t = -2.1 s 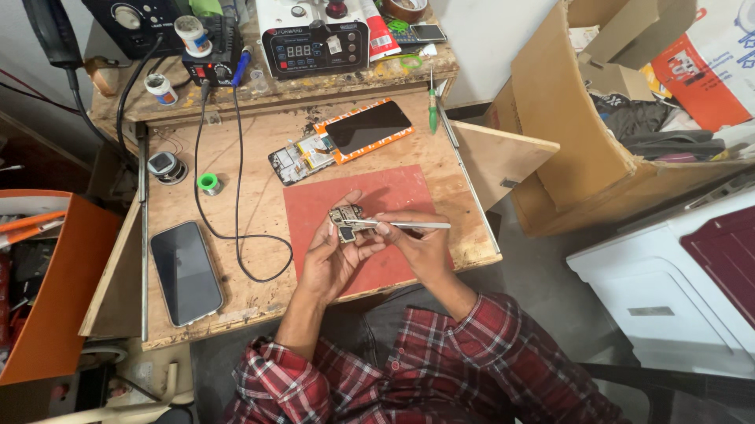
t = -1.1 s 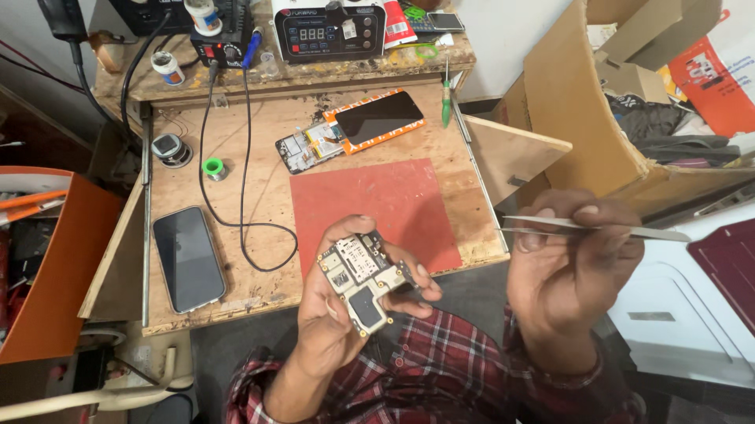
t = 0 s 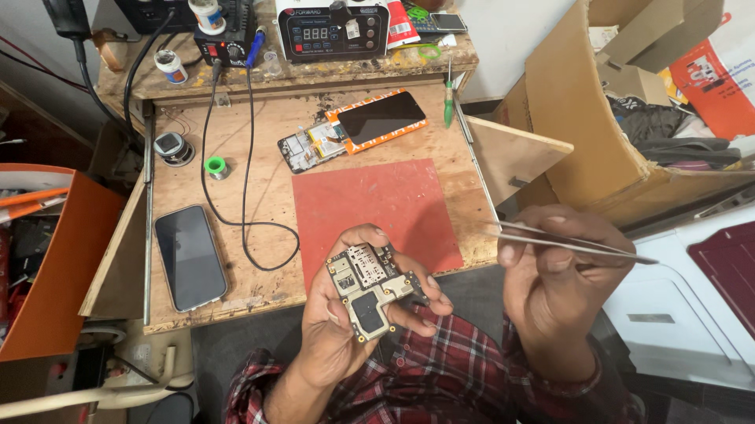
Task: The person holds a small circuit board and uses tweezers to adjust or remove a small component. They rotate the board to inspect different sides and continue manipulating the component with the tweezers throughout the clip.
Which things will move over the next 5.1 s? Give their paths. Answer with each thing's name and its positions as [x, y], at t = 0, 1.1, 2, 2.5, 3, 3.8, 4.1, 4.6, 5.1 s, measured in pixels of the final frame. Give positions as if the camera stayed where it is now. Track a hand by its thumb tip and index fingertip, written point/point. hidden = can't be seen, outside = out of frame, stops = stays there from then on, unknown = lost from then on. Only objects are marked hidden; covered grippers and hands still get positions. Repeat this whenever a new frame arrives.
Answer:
small phone circuit board: [368, 289] [377, 288] [386, 284] [380, 282] [375, 278] [373, 278] [376, 280] [380, 282] [382, 287]
silver metal tweezers: [573, 244] [480, 271] [467, 271] [488, 295] [470, 280] [450, 274] [461, 273] [473, 297] [483, 289]
left hand: [331, 301]/[387, 237] [355, 308]/[394, 235] [350, 301]/[404, 236] [347, 297]/[400, 232] [340, 285]/[398, 229] [334, 287]/[395, 230] [337, 281]/[399, 228] [341, 287]/[405, 232] [344, 299]/[411, 237]
right hand: [553, 263]/[546, 229] [451, 282]/[447, 268] [447, 277]/[442, 272] [446, 293]/[454, 276] [437, 283]/[437, 274] [435, 281]/[424, 265] [441, 278]/[431, 267] [432, 298]/[436, 274] [454, 296]/[453, 277]

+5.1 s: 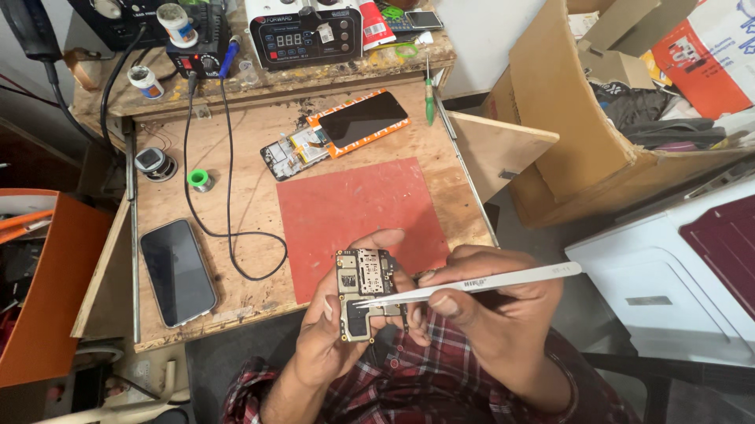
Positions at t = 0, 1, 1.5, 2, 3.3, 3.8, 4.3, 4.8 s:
small phone circuit board: [365, 290] [321, 235] [323, 224] [324, 219] [336, 229] [337, 237] [336, 241] [339, 243]
silver metal tweezers: [470, 285] [422, 211] [434, 198] stops
left hand: [324, 305]/[394, 237] [328, 251]/[321, 222] [323, 228]/[321, 213] [316, 215]/[323, 211] [335, 238]/[325, 224] [328, 236]/[326, 233] [331, 240]/[328, 237] [334, 242]/[329, 239]
right hand: [435, 295]/[434, 277] [421, 218]/[418, 204] [381, 218]/[378, 204] [354, 235]/[353, 222] [346, 234]/[344, 217] [346, 238]/[342, 216] [346, 240]/[342, 218] [348, 239]/[345, 222]

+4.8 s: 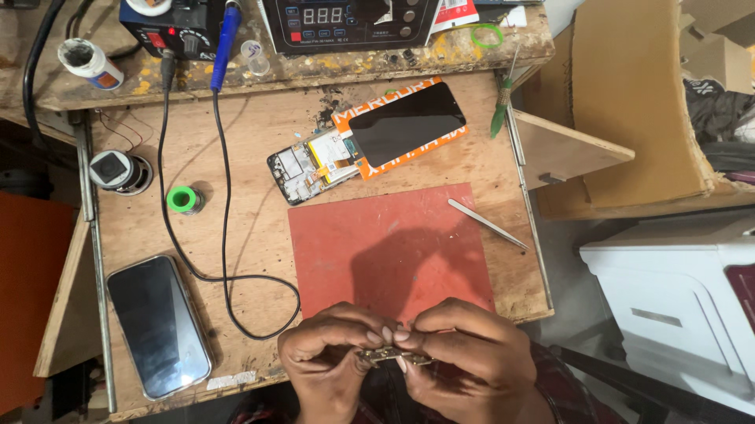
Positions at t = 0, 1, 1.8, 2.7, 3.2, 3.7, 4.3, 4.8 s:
small phone circuit board: [393, 356] [402, 327] [393, 339] [398, 344] [402, 351] [405, 354] [403, 344] [395, 341]
left hand: [384, 346]/[376, 340] [406, 376]/[364, 288] [384, 388]/[350, 303] [377, 402]/[352, 323] [380, 402]/[354, 328] [382, 392]/[357, 319] [386, 402]/[357, 314] [396, 397]/[353, 315]
right hand: [405, 348]/[408, 332] [433, 316]/[430, 262] [439, 356]/[438, 317] [443, 368]/[447, 327] [450, 382]/[458, 340] [444, 396]/[457, 351] [451, 380]/[459, 333] [442, 352]/[442, 308]

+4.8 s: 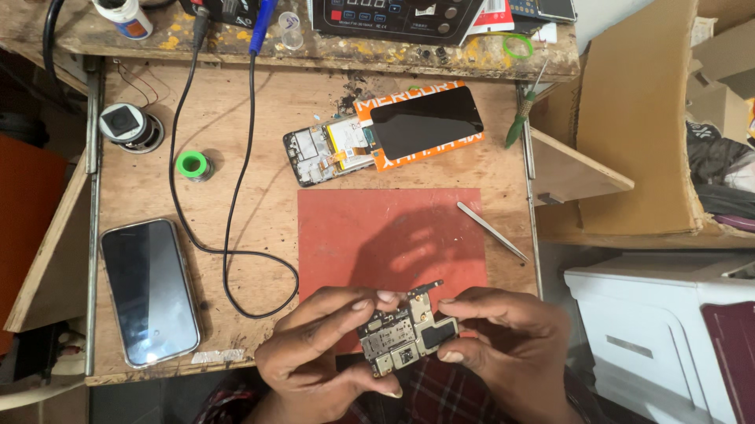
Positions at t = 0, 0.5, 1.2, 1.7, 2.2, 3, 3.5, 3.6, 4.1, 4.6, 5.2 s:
small phone circuit board: [403, 333] [401, 332] [406, 328] [407, 328] [409, 330] [408, 334] [408, 335] [412, 334] [439, 372] stops
left hand: [401, 389]/[370, 301] [401, 393]/[364, 297] [395, 379]/[368, 298] [393, 375]/[368, 303] [394, 375]/[370, 298] [387, 371]/[371, 314] [392, 368]/[375, 320] [399, 371]/[383, 324] [413, 421]/[409, 333] [412, 421]/[413, 348] [427, 407]/[421, 359]
right hand: [446, 350]/[449, 307] [443, 349]/[446, 305] [445, 353]/[454, 312] [446, 350]/[455, 311] [448, 360]/[457, 317] [444, 355]/[452, 318] [442, 344]/[452, 302] [445, 343]/[456, 293] [468, 351]/[464, 334] [468, 353]/[463, 336] [458, 349]/[461, 336]

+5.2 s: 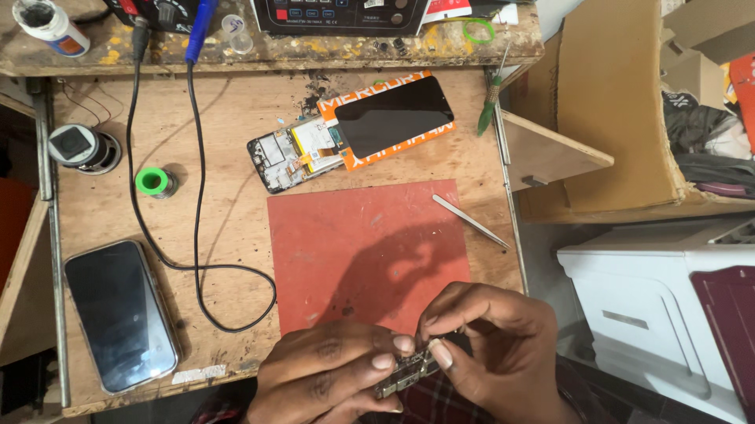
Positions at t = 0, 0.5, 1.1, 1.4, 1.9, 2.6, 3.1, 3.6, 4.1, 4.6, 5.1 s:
small phone circuit board: [415, 367] [415, 369] [416, 380] [417, 392] [418, 397] [420, 391] [416, 394] [409, 387] [413, 390] [492, 362] [450, 330]
left hand: [403, 406]/[388, 359] [401, 407]/[388, 359] [386, 421]/[380, 360] [366, 417]/[377, 359] outside/[378, 358] [390, 411]/[377, 369] [370, 417]/[372, 367] [362, 419]/[364, 354] outside/[370, 349] [456, 360]/[463, 270] [405, 329]/[452, 312]
right hand: [433, 345]/[434, 331] [434, 350]/[434, 336] [440, 363]/[437, 346] [447, 376]/[437, 355] [449, 385]/[444, 360] [437, 383]/[439, 364] [446, 385]/[437, 360] [459, 385]/[430, 348] [466, 395]/[426, 345] [466, 410]/[508, 313] [425, 341]/[486, 279]

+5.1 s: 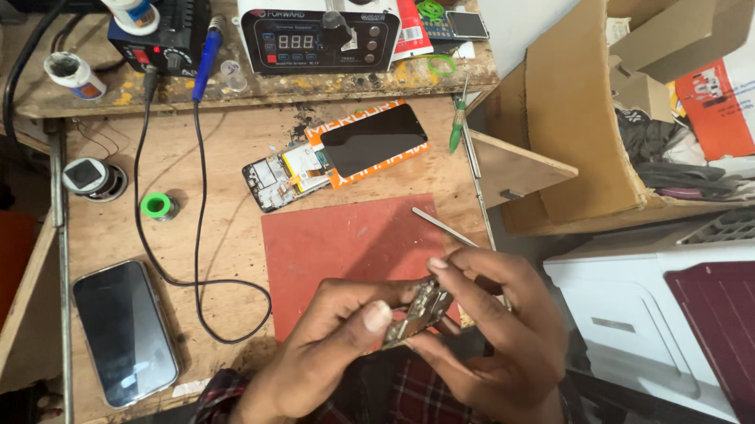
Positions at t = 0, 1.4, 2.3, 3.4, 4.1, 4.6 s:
left hand: [378, 310]/[423, 301] [359, 324]/[399, 319] [357, 327]/[392, 322] [356, 315]/[384, 311] [345, 313]/[382, 314] [342, 320]/[383, 315]
right hand: [400, 327]/[441, 260] [418, 351]/[467, 260] [421, 355]/[471, 260] [416, 354]/[469, 264] [410, 350]/[465, 271] [410, 356]/[469, 271]

